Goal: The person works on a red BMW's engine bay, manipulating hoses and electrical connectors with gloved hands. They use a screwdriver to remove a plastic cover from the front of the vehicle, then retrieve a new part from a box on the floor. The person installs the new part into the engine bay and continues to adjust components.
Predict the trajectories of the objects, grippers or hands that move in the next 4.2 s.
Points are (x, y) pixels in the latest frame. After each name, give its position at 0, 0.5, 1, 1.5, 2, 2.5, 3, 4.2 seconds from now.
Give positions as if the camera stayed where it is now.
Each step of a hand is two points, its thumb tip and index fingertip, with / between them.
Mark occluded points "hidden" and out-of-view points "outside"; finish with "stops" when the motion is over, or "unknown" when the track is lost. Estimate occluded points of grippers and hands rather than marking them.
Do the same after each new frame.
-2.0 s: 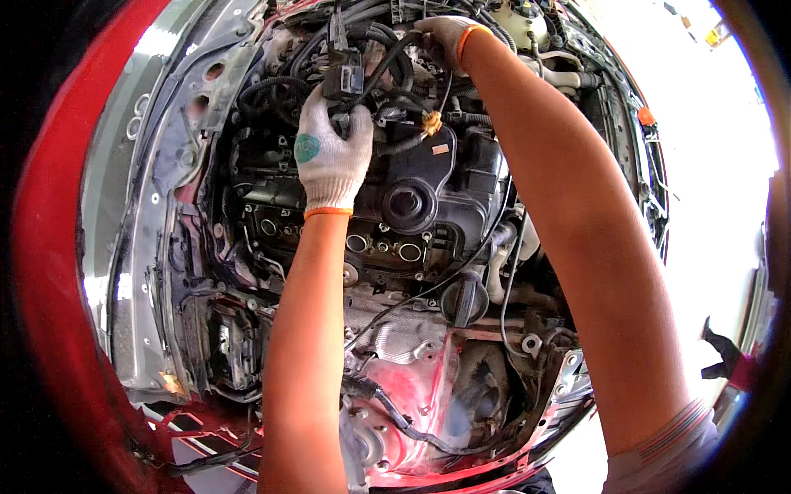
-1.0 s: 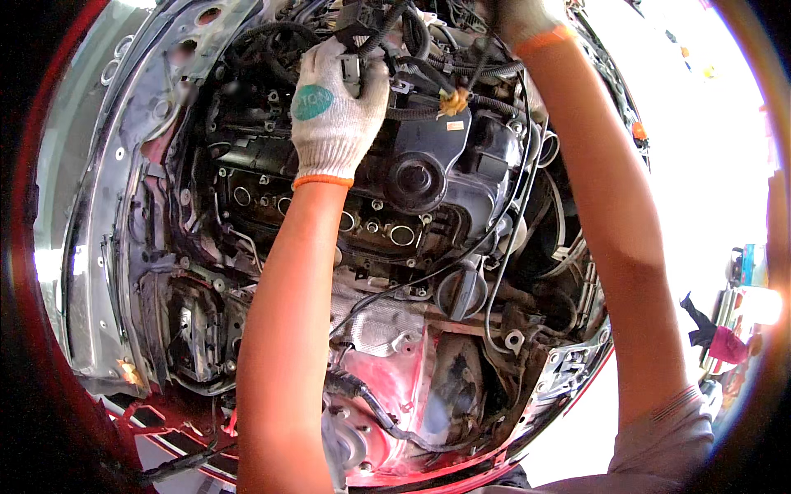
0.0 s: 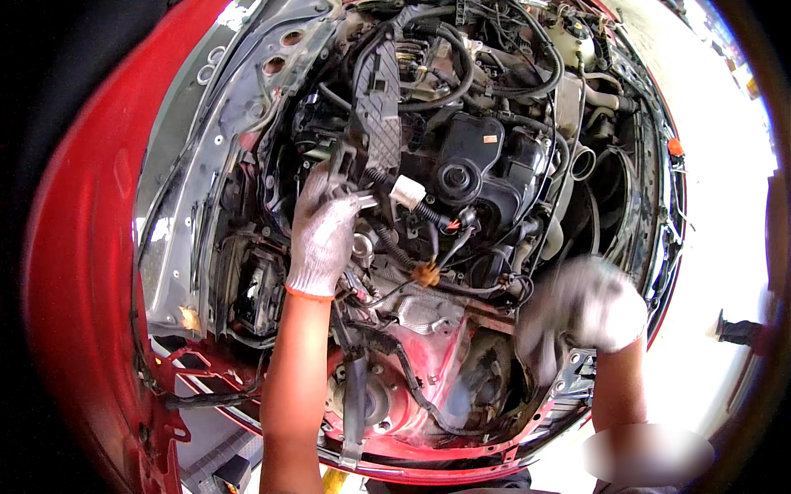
black wiring harness with plastic channel: (377, 133) (430, 145) (421, 144) (405, 125) (306, 173) (291, 224) (312, 119) (238, 232)
left hand: (352, 205)/(350, 169) (397, 186)/(385, 152) (401, 174)/(405, 155) (370, 182)/(363, 148) (327, 226)/(331, 209) (271, 227)/(262, 199) (305, 131)/(282, 130) (232, 235)/(262, 219)
right hand: (554, 303)/(518, 298) (446, 208)/(448, 182) (360, 239)/(365, 200) (469, 189)/(467, 173) (461, 235)/(452, 208) (342, 313)/(320, 259) (427, 204)/(420, 152) (348, 293)/(315, 259)

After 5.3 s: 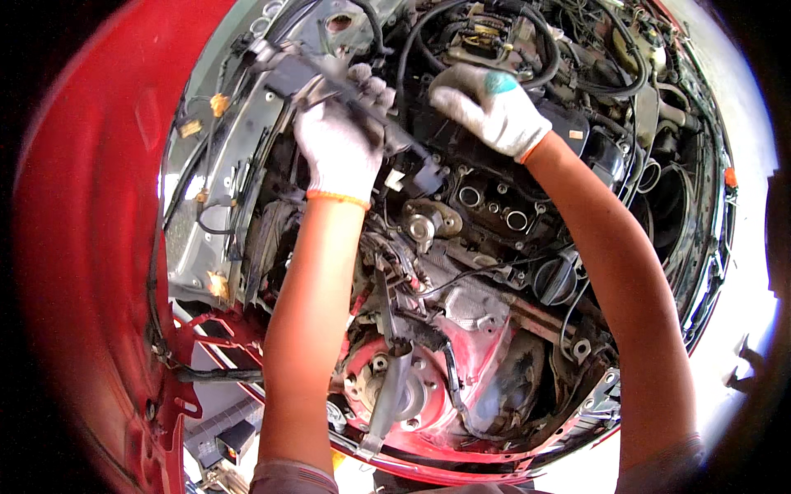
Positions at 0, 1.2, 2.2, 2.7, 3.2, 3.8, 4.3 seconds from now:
black wiring harness with plastic channel: (297, 77) (339, 109) (320, 155) (314, 156) (328, 130) (336, 144) (332, 126)
left hand: (315, 78)/(346, 61) (243, 177)/(244, 149) (313, 216)/(313, 209) (321, 192)/(290, 186) (317, 177)/(288, 140) (327, 125)/(320, 113) (337, 125)/(320, 106)
right hand: (437, 103)/(437, 93) (450, 89)/(449, 71) (409, 78)/(396, 46) (377, 68)/(375, 41) (386, 69)/(380, 49) (383, 75)/(382, 53) (400, 73)/(379, 48)

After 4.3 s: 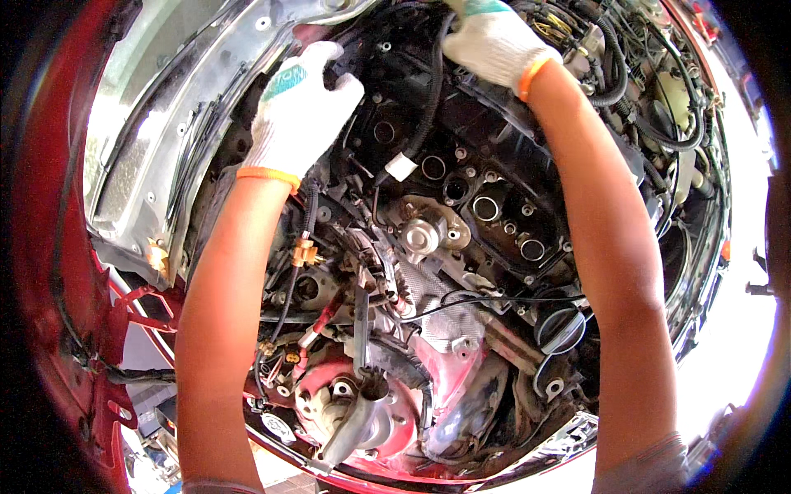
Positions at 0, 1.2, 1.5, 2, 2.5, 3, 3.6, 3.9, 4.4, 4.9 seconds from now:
black wiring harness with plastic channel: (339, 77) (332, 157) (351, 114) (350, 101) (343, 84) (345, 70) (341, 76) (342, 79) (340, 80) (335, 89)
left hand: (346, 76)/(330, 49) (327, 78)/(352, 42) (342, 114)/(346, 55) (362, 113)/(331, 75) (360, 94)/(333, 67) (346, 82)/(324, 59) (334, 84)/(314, 63) (337, 76)/(316, 57) (343, 92)/(321, 63) (345, 100)/(326, 65)
right hand: (447, 35)/outside (431, 39)/(433, 31) (434, 36)/(434, 29) (434, 34)/(433, 22) (436, 28)/(438, 15) (437, 27)/(439, 9) (428, 25)/outside (431, 21)/(442, 10) (431, 22)/(433, 5) (428, 26)/(442, 6)

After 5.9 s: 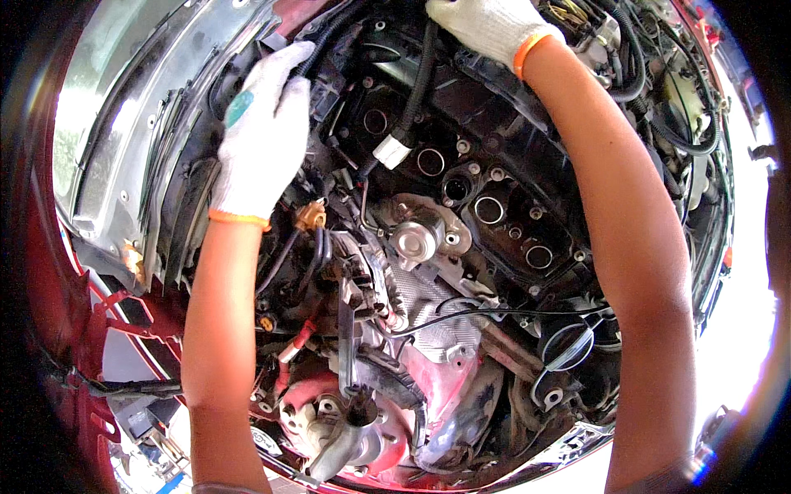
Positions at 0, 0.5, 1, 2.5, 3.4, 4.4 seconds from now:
black wiring harness with plastic channel: (323, 95) (316, 97) (315, 96) (313, 96) (336, 105) (330, 104)
left hand: (291, 80)/(295, 50) (287, 277)/(265, 223) (282, 273)/(281, 253) (302, 295)/(294, 263) (431, 329)/(443, 300) (287, 102)/(308, 76)
right hand: outside outside outside outside outside (423, 4)/outside

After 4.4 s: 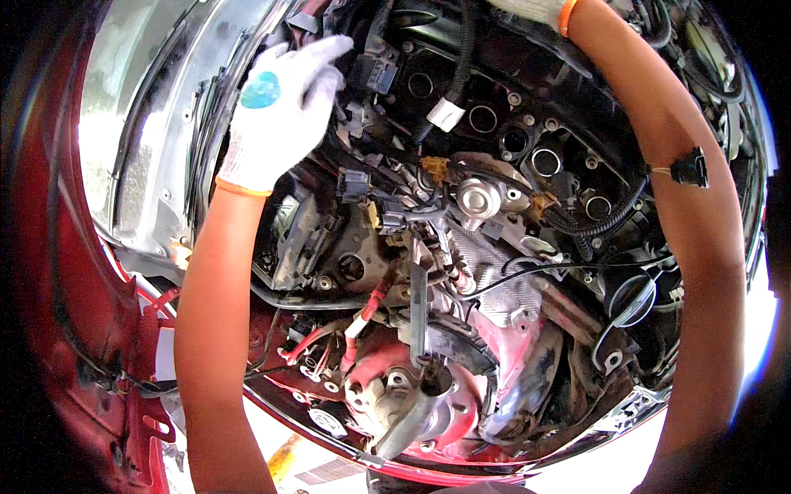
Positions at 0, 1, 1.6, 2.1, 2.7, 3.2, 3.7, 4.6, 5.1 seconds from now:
black wiring harness with plastic channel: (372, 73) (373, 78) (394, 37) (395, 26) outside (385, 9) (374, 20) (360, 55) (377, 43)
left hand: (328, 73)/(346, 47) (322, 96)/(331, 100) (317, 58)/(338, 33) (301, 82)/(314, 75) (373, 96)/(364, 93) (372, 80)/(360, 82) (360, 98)/(347, 103) (354, 99)/(347, 104) (319, 79)/(316, 74)
right hand: outside (409, 13)/outside (429, 31)/(382, 6) (445, 19)/outside outside (439, 6)/outside (430, 4)/outside (433, 1)/outside outside

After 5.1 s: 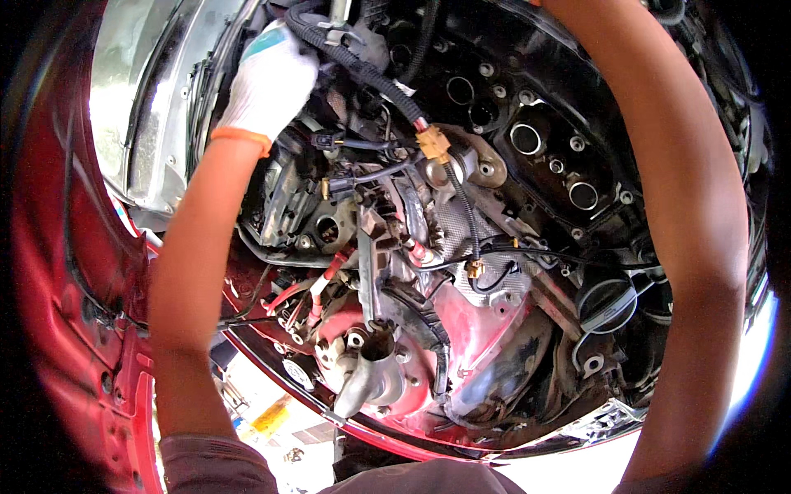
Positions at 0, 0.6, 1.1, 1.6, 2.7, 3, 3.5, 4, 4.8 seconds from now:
black wiring harness with plastic channel: (352, 19) (329, 46) (348, 101) (343, 35) (319, 42) (314, 40) (325, 49) (342, 43) (346, 44)
left hand: (304, 55)/(303, 49) (253, 96)/(254, 75) (319, 79)/(300, 56) (338, 80)/(309, 45) (303, 62)/(291, 41) (299, 58)/(292, 29) (307, 67)/(300, 36) (329, 58)/(318, 20) (324, 63)/(318, 21)
right hand: outside (345, 29)/(315, 17) (331, 78)/(288, 46) outside outside outside outside outside outside

